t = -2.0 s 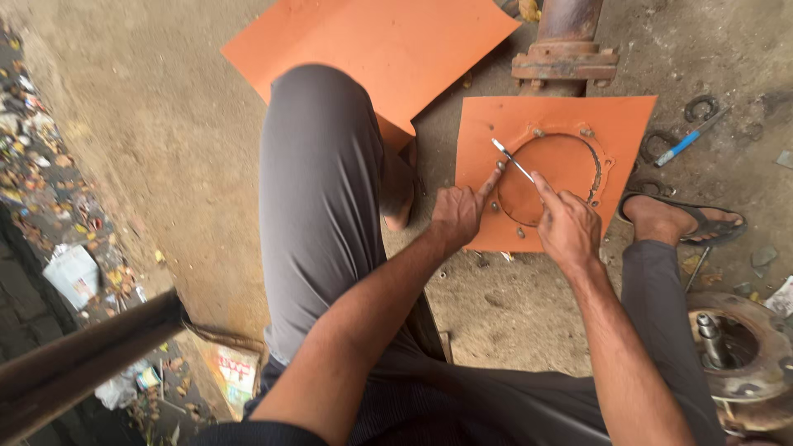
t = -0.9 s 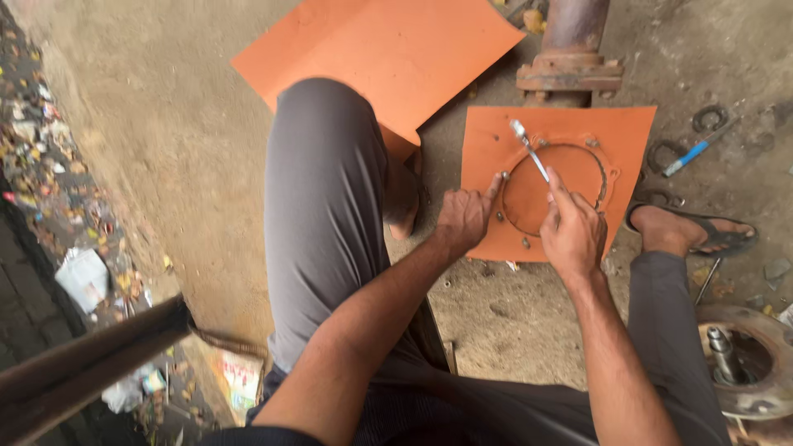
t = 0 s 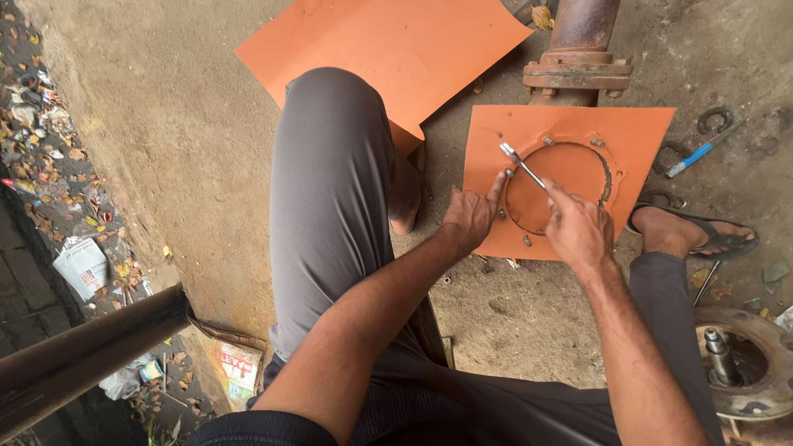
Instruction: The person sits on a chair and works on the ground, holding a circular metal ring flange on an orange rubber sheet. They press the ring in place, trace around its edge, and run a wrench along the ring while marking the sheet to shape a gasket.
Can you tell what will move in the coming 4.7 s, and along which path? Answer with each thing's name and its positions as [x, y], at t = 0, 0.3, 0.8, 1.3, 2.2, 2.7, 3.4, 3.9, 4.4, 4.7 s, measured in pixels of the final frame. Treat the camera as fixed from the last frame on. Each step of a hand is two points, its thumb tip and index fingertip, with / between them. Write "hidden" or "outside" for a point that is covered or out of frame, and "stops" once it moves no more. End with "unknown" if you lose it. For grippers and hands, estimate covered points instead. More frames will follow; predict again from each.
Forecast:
silver open-end wrench: [527, 170] [526, 169] [528, 166] [540, 158] [529, 178] [529, 179] [533, 173] [534, 161] [530, 168] [534, 174]
right hand: [556, 206]/[546, 175] [559, 205]/[548, 174] [557, 204]/[550, 173] [562, 206]/[557, 175] [556, 211]/[554, 187] [551, 212]/[550, 189] [553, 214]/[550, 193] [551, 201]/[552, 182] stops

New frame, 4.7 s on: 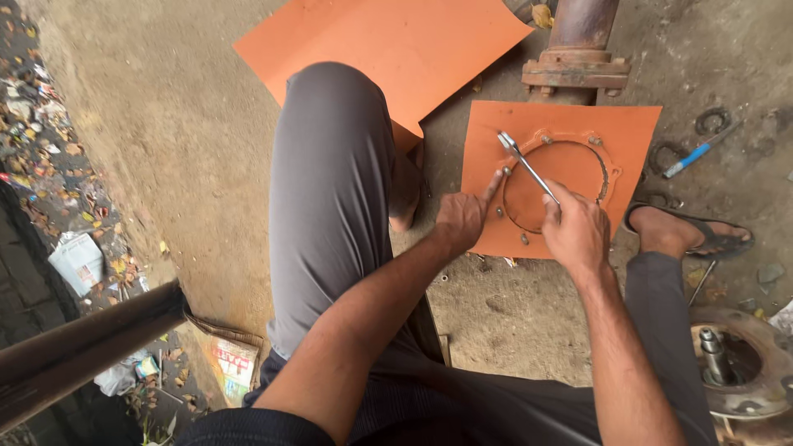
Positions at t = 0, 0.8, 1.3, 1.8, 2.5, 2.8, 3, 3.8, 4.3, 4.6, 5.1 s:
silver open-end wrench: [532, 171] [526, 160] [530, 156] [521, 184] [504, 184] [508, 187] [499, 183] [502, 169] [509, 172] [503, 185] [507, 192]
left hand: [471, 212]/[494, 170] [472, 217]/[493, 170] [470, 214]/[492, 171] [469, 219]/[494, 176] [470, 222]/[495, 181] [469, 225]/[496, 187] [469, 226]/[494, 184] [471, 228]/[494, 184] [465, 227]/[498, 185] stops
right hand: [547, 198]/[546, 179] [554, 187]/[549, 170] [565, 184]/[557, 166] [544, 216]/[543, 193] [537, 232]/[531, 198] [533, 237]/[531, 201] [526, 231]/[525, 194] [506, 234]/[512, 188] [503, 241]/[512, 195] [529, 247]/[516, 200] [553, 240]/[528, 198]

